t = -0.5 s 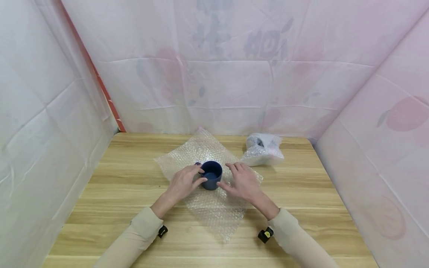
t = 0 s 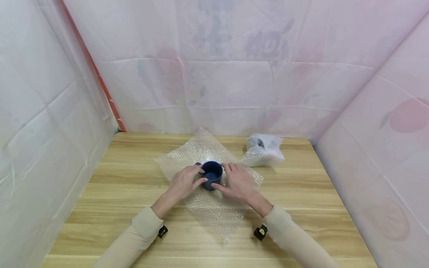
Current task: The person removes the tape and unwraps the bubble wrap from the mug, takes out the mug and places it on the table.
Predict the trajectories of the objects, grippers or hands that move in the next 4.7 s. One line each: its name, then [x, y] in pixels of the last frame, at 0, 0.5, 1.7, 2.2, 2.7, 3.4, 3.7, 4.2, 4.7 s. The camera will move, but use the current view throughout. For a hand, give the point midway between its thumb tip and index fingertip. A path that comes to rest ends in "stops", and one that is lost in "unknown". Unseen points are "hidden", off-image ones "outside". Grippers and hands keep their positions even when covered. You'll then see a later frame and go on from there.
left hand: [211, 178] [211, 178] [212, 178] [210, 178] [203, 186] [203, 193] [204, 196] stops

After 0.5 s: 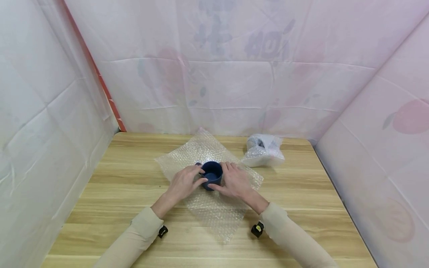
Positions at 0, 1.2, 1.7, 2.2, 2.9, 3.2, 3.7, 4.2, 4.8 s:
left hand: [211, 179] [212, 179] [210, 178] [203, 186] [203, 193] [204, 196] stops

